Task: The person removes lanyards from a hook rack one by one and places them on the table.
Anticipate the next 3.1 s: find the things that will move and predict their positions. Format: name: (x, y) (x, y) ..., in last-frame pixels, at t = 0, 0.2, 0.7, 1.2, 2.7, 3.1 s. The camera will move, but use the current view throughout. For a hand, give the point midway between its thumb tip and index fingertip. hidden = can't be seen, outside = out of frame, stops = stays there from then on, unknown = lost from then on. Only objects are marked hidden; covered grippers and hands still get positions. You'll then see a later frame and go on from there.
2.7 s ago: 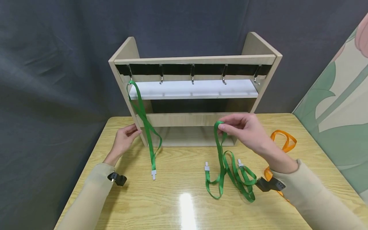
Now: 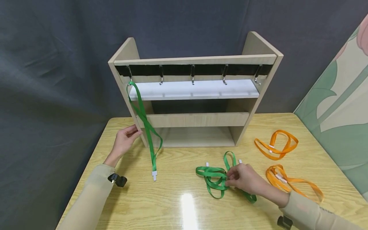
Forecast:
right hand: (230, 182) (230, 179) (220, 157) (198, 137) (138, 94) unknown

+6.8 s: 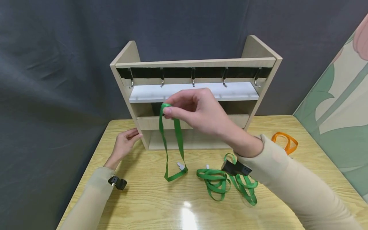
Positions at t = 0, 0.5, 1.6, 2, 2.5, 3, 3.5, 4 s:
green lanyard with white clip: (179, 141) (184, 168) (180, 182) stops
right hand: (169, 111) (166, 141) (181, 167) (184, 175) (185, 179) (186, 184) (187, 179) (195, 168)

